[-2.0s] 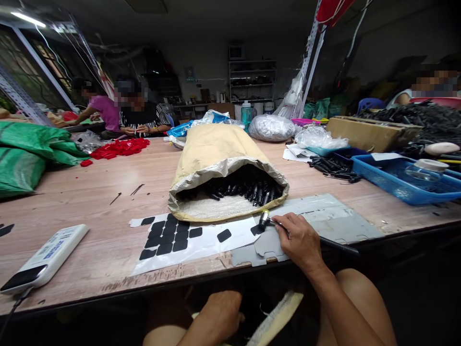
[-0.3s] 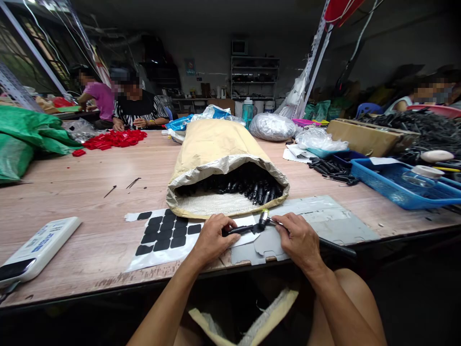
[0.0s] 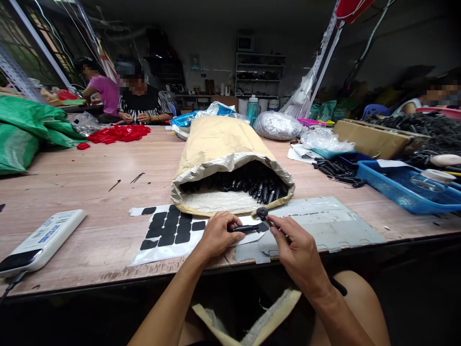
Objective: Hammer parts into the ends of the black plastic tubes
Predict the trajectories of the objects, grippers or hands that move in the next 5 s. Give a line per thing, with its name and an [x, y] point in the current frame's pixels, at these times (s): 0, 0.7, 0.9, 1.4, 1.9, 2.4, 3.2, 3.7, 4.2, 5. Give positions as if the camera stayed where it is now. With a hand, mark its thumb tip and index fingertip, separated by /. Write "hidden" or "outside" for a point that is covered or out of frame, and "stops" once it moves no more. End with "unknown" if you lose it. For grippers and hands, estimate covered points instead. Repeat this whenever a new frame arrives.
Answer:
small mallet with black handle: [299, 249] [288, 255] [284, 258] [292, 257] [307, 252] [316, 243] stops
black plastic tube: [243, 229] [242, 229] [240, 229] [243, 229] [244, 228] [243, 221] [247, 241] hidden hidden hidden
left hand: [242, 234]/[241, 228] [242, 235]/[241, 230] [242, 236]/[238, 234] [243, 235]/[241, 231] [243, 230]/[242, 230] [237, 214]/[235, 231] [241, 231]/[240, 257] unknown
right hand: [277, 226]/[268, 215] [263, 233]/[253, 221] [261, 235]/[248, 225] [265, 234]/[250, 221] [282, 226]/[272, 214] [289, 226]/[280, 217] stops

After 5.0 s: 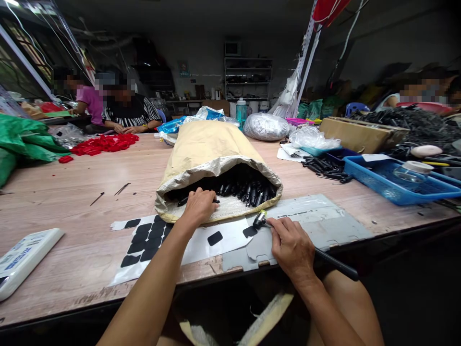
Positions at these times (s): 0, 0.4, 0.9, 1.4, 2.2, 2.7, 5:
small mallet with black handle: [304, 245] [303, 246] [295, 250] [266, 262] [273, 262] [299, 249] [312, 243]
black plastic tube: [206, 200] [224, 235] [224, 236] [221, 234] [222, 236] [223, 232] hidden
left hand: [217, 204]/[217, 204] [231, 239]/[229, 230] [225, 240]/[225, 234] [225, 240]/[223, 236] [225, 239]/[224, 235] [223, 232]/[225, 236] [189, 202]/[188, 201]
right hand: [275, 228]/[268, 220] [276, 229]/[268, 220] [271, 226]/[263, 216] [241, 240]/[230, 230] [252, 239]/[239, 227] [272, 230]/[263, 223] [283, 227]/[277, 220]

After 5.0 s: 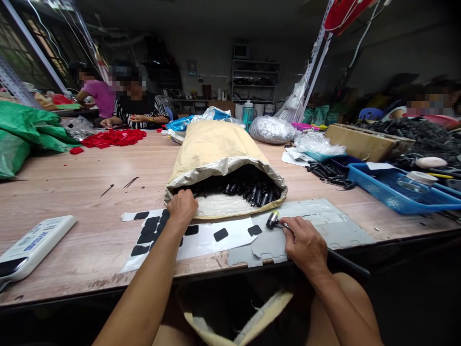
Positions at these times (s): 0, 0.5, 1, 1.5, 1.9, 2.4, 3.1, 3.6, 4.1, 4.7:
small mallet with black handle: [316, 245] [316, 245] [295, 253] [281, 263] [283, 265] [306, 269] [283, 263] [282, 262] [277, 266] [280, 269]
black plastic tube: [184, 195] [235, 233] [236, 234] [235, 234] [236, 234] [236, 221] [234, 236] stops
left hand: [197, 198]/[196, 197] [231, 238]/[233, 232] [232, 239]/[234, 234] [234, 241]/[234, 234] [235, 241]/[233, 235] [245, 227]/[240, 224] [235, 240]/[237, 234] stops
right hand: [288, 228]/[281, 221] [287, 228]/[281, 221] [272, 231]/[263, 220] [259, 237]/[251, 228] [263, 237]/[254, 228] [281, 238]/[273, 227] [263, 235]/[254, 224] [263, 234]/[254, 223] [256, 237]/[247, 227] [257, 239]/[243, 227]

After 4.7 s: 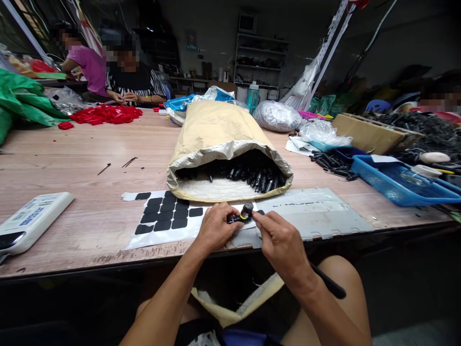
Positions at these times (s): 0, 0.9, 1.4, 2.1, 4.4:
small mallet with black handle: [291, 250] [324, 235] stops
left hand: [240, 224]/[241, 217] [242, 220]/[242, 218] [241, 217]/[243, 218] [239, 221]/[243, 219] [262, 271]/[256, 280]
right hand: [264, 221]/[250, 209] [302, 212]/[293, 204] [248, 222]/[246, 214] [248, 220]/[247, 217] [266, 221]/[253, 203]

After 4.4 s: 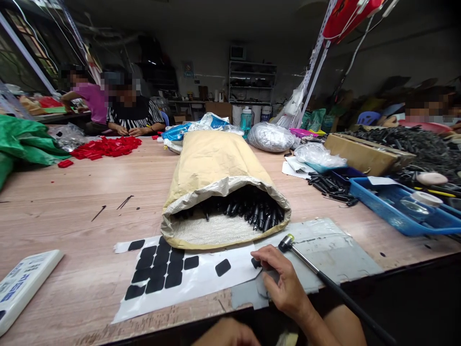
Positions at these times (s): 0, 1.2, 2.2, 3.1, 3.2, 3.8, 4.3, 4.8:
small mallet with black handle: [330, 284] [310, 306] [285, 310] [287, 311] [298, 311] [315, 286] [310, 274] [308, 274]
left hand: outside [236, 269]/[237, 261] [235, 269]/[236, 261] [235, 270]/[236, 265] [235, 270]/[236, 264] [233, 254]/[228, 273] [231, 251]/[226, 272] [231, 251]/[224, 273]
right hand: [266, 276]/[251, 257] [291, 283]/[292, 276] [266, 290]/[254, 261] [270, 293]/[255, 263] [274, 290]/[264, 259] [297, 271]/[281, 251] [268, 268]/[261, 248] [241, 270]/[244, 267]

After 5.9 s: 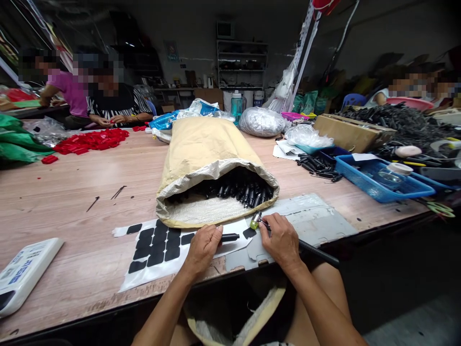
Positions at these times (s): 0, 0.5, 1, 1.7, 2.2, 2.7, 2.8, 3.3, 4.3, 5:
small mallet with black handle: [294, 240] [293, 239] [293, 241] [294, 239] [290, 235] [293, 237] [294, 238] [294, 240] [300, 245] [270, 263]
black plastic tube: hidden hidden hidden hidden hidden hidden hidden [209, 214] [229, 235] [227, 237]
right hand: [263, 223]/[263, 223] [263, 223]/[263, 224] [263, 223]/[263, 223] [262, 223]/[262, 223] [261, 223]/[261, 221] [263, 223]/[262, 221] [264, 223]/[262, 222] [263, 223]/[262, 223] [276, 229]/[278, 231] [253, 250]/[241, 232]

